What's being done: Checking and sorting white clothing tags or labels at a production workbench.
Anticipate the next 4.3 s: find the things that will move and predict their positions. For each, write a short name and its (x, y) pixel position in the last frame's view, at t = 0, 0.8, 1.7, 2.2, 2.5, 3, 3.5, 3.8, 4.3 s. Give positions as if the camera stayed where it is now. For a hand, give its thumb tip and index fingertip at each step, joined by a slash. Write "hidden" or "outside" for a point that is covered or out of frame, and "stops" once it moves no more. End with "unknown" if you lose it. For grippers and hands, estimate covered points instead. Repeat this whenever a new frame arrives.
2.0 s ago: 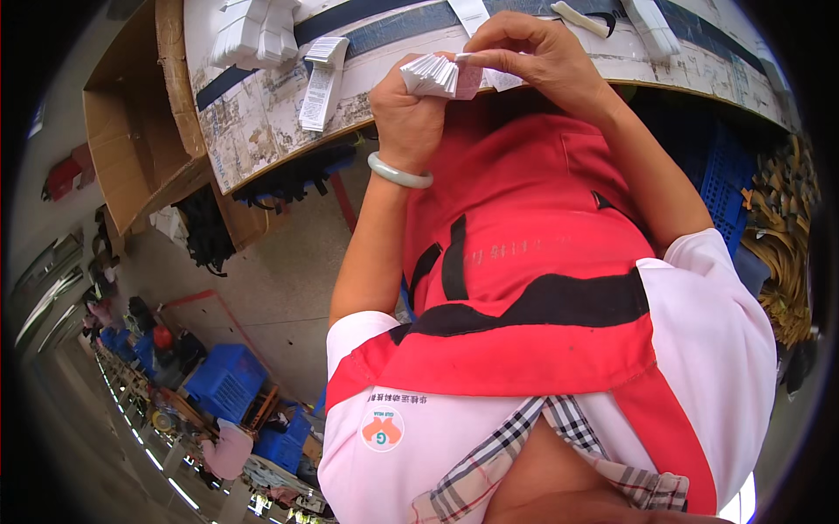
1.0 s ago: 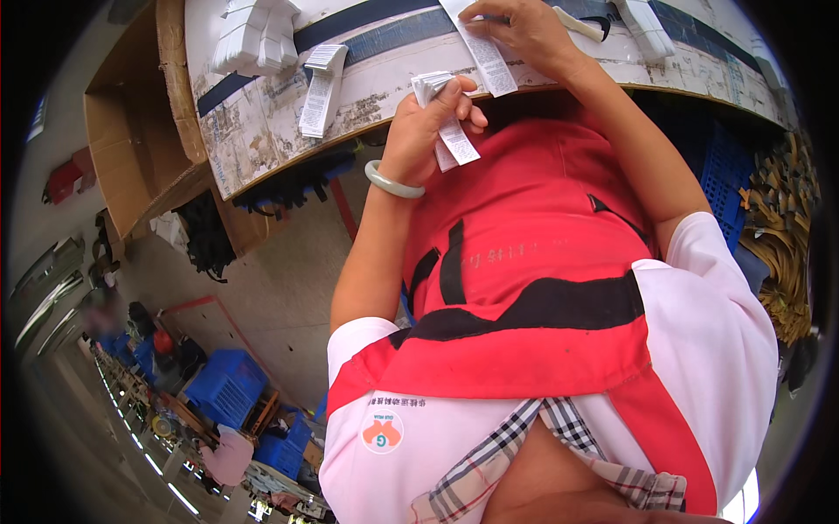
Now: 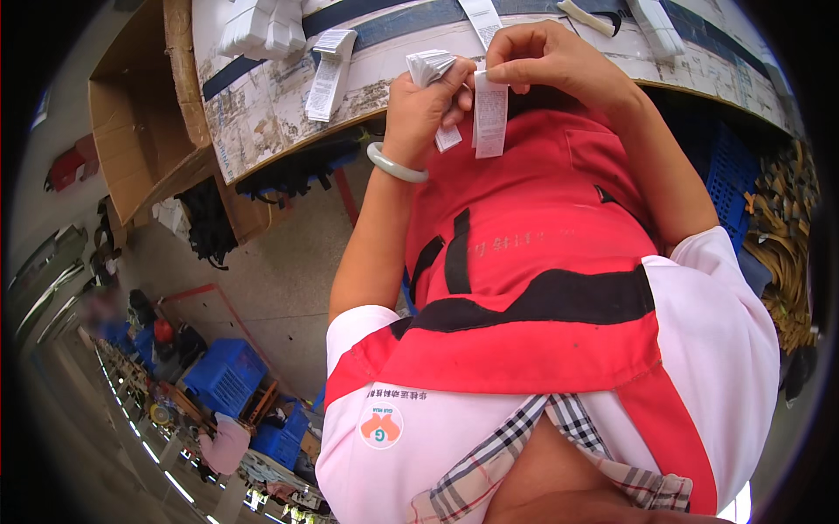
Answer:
white care label: hidden (495, 39) (470, 75) (474, 81) (481, 102) hidden hidden hidden hidden
left hand: (462, 62)/(474, 72) (465, 59)/(470, 60) (453, 64)/(451, 49) (458, 67)/(458, 53) (459, 58)/(471, 70) (464, 64)/(479, 69) (467, 54)/(469, 56) (454, 44)/(446, 21) (463, 62)/(456, 48)
right hand: (493, 78)/(494, 80) (488, 16)/(491, 13) (482, 41)/(482, 37) (481, 56)/(474, 54) (486, 85)/(485, 91) (486, 13)/(490, 6) (487, 13)/(492, 6) (480, 34)/(486, 28) (493, 25)/(497, 16)

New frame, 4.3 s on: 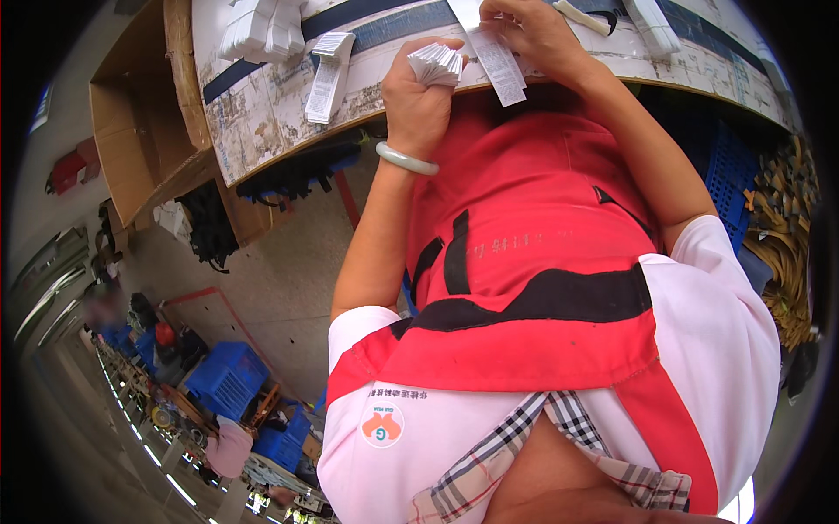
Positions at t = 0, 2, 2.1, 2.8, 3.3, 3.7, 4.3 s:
bundle of folded white labels: (437, 65) (433, 76) (433, 77) (447, 84) (440, 72) (432, 71) (433, 76)
white care label: (494, 56) (476, 99) (478, 103) hidden hidden hidden hidden
white care label: hidden hidden hidden (497, 47) (498, 49) (467, 82) (487, 143)
left hand: (461, 65)/(454, 51) (457, 73)/(458, 66) (458, 72)/(460, 67) (469, 76)/(483, 75) (470, 75)/(474, 69) (451, 73)/(454, 55) (458, 67)/(474, 75)
right hand: (490, 27)/(493, 19) (485, 56)/(476, 54) (484, 59)/(477, 58) (489, 22)/(494, 18) (489, 25)/(495, 19) (486, 54)/(483, 41) (480, 89)/(483, 92)

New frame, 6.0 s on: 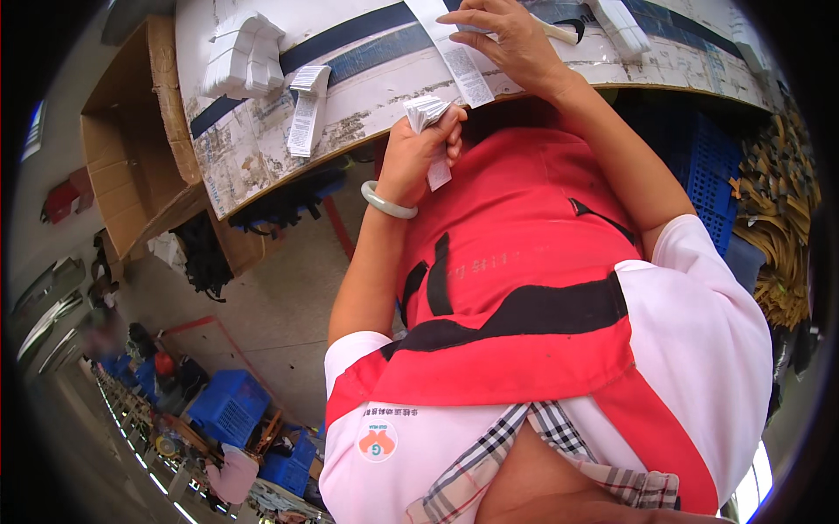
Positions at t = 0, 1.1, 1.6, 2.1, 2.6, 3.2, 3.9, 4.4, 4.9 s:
bundle of folded white labels: (426, 115) (417, 104) (425, 109) (409, 97) (409, 100) (421, 109) (410, 91) stops
white care label: (454, 55) (456, 127) (445, 150) hidden hidden hidden hidden hidden hidden
white care label: hidden hidden (463, 58) (445, 85) (446, 111) (442, 151) hidden hidden hidden
white care label: hidden hidden hidden hidden hidden hidden (462, 64) (447, 95) (447, 101)
left hand: (457, 112)/(464, 118) (441, 106)/(440, 93) (443, 98)/(462, 102) (424, 97)/(424, 80) (431, 103)/(432, 85) (436, 98)/(459, 102) (426, 97)/(435, 80) (428, 96)/(428, 77) (427, 99)/(426, 76)
right hand: (466, 37)/(462, 21) (457, 89)/(459, 90) (454, 53)/(446, 43) (456, 71)/(447, 61) (457, 84)/(455, 79) (446, 78)/(443, 76) (455, 36)/(457, 31) (456, 67)/(459, 65) (462, 79)/(454, 74)

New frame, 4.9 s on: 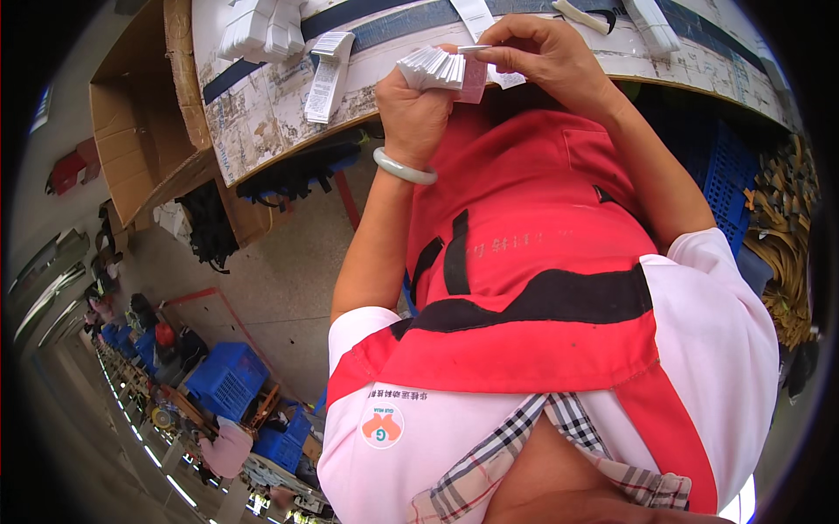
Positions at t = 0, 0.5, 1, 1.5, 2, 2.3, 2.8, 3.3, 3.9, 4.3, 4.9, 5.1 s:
bundle of folded white labels: (431, 69) (433, 71) (434, 76) (443, 78) (430, 65) (428, 69) (429, 71) (431, 70) (446, 91) (459, 100) (412, 13) outside
white care label: (472, 76) (477, 86) (485, 129) hidden hidden hidden hidden hidden hidden hidden hidden hidden
white care label: hidden hidden hidden (491, 44) (467, 71) (469, 75) (473, 90) (479, 100) (466, 135) (470, 149) hidden hidden
left hand: (452, 73)/(452, 50) (458, 71)/(458, 55) (464, 67)/(478, 76) (470, 71)/(481, 72) (447, 69)/(451, 53) (453, 74)/(453, 57) (459, 70)/(458, 56) (461, 72)/(461, 64) (473, 84)/(478, 93) (487, 100)/(500, 103) (440, 12)/(441, 8) (438, 0)/outside
right hand: (489, 55)/(481, 50) (486, 57)/(476, 52) (480, 83)/(483, 86) (484, 15)/(486, 6) (486, 38)/(487, 34) (487, 54)/(479, 46) (483, 56)/(475, 47) (484, 67)/(482, 67) (475, 74)/(470, 66) (477, 89)/(474, 82) outside outside

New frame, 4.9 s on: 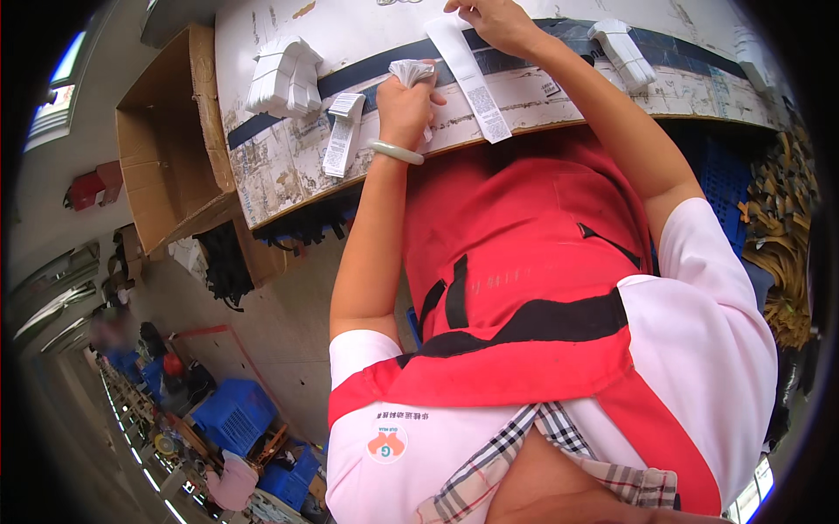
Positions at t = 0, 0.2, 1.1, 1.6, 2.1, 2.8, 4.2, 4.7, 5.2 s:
bundle of folded white labels: (413, 75) (425, 53) (441, 94) (463, 113) (451, 119) (447, 134) (440, 119) (445, 128) (450, 132)
white care label: (471, 81) (472, 82) (486, 89) (486, 89) (471, 128) (481, 147) hidden hidden hidden
white care label: hidden hidden hidden hidden hidden hidden (485, 116) (478, 140) (465, 173)
left hand: (437, 73)/(438, 69) (435, 61)/(440, 55) (453, 97)/(460, 90) (468, 124)/(475, 116) (461, 119)/(464, 106) (467, 134)/(469, 125) (468, 117)/(458, 104) (465, 129)/(462, 113) (465, 123)/(482, 125)
right hand: (461, 17)/(454, 15) (454, 18)/(449, 16) (551, 64)/(550, 50) (509, 97)/(504, 86) (489, 109)/(478, 99) (487, 121)/(485, 121) (485, 94)/(480, 85) (486, 118)/(484, 113) (480, 94)/(479, 89)

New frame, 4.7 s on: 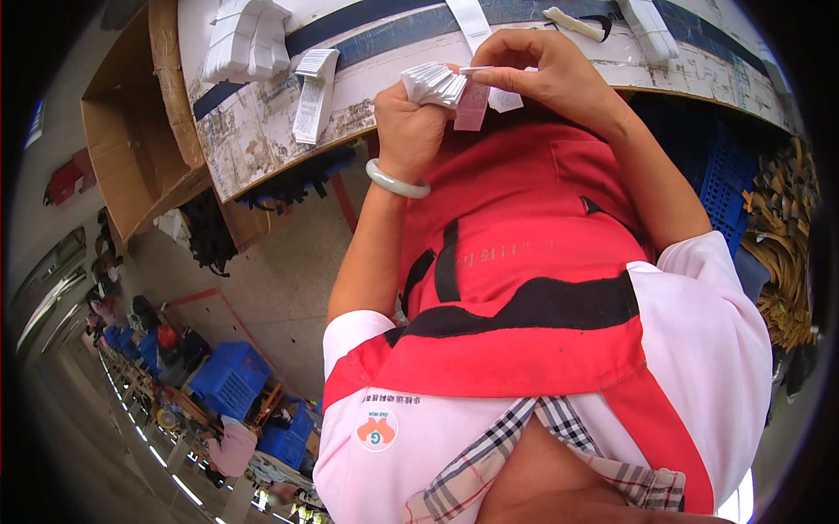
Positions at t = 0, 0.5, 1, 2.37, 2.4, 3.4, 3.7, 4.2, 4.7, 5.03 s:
bundle of folded white labels: (434, 85) (440, 90) (433, 77) (429, 69) (427, 69) (427, 77) (427, 77) (437, 85) (420, 71) (426, 69)
white care label: (472, 101) (456, 137) hidden hidden hidden hidden hidden hidden hidden hidden
white care label: hidden (491, 61) (465, 85) hidden hidden hidden hidden hidden hidden hidden
white care label: hidden hidden hidden (461, 87) (461, 89) (470, 99) (482, 124) (459, 135) hidden hidden
white care label: hidden hidden hidden hidden hidden hidden hidden (486, 59) (486, 59) (482, 81)
left hand: (458, 87)/(455, 69) (458, 81)/(478, 83) (452, 75)/(452, 57) (454, 63)/(448, 49) (453, 68)/(449, 55) (460, 76)/(458, 67) (462, 72)/(467, 76) (466, 78)/(479, 79) (459, 66)/(459, 66) (450, 57)/(442, 44)
right hand: (483, 76)/(480, 69) (477, 47)/(475, 42) (483, 60)/(476, 53) (477, 50)/(475, 42) (478, 52)/(475, 42) (480, 68)/(478, 62) (486, 95)/(486, 96) (481, 34)/(483, 29) (483, 32)/(487, 27) (479, 45)/(483, 41)

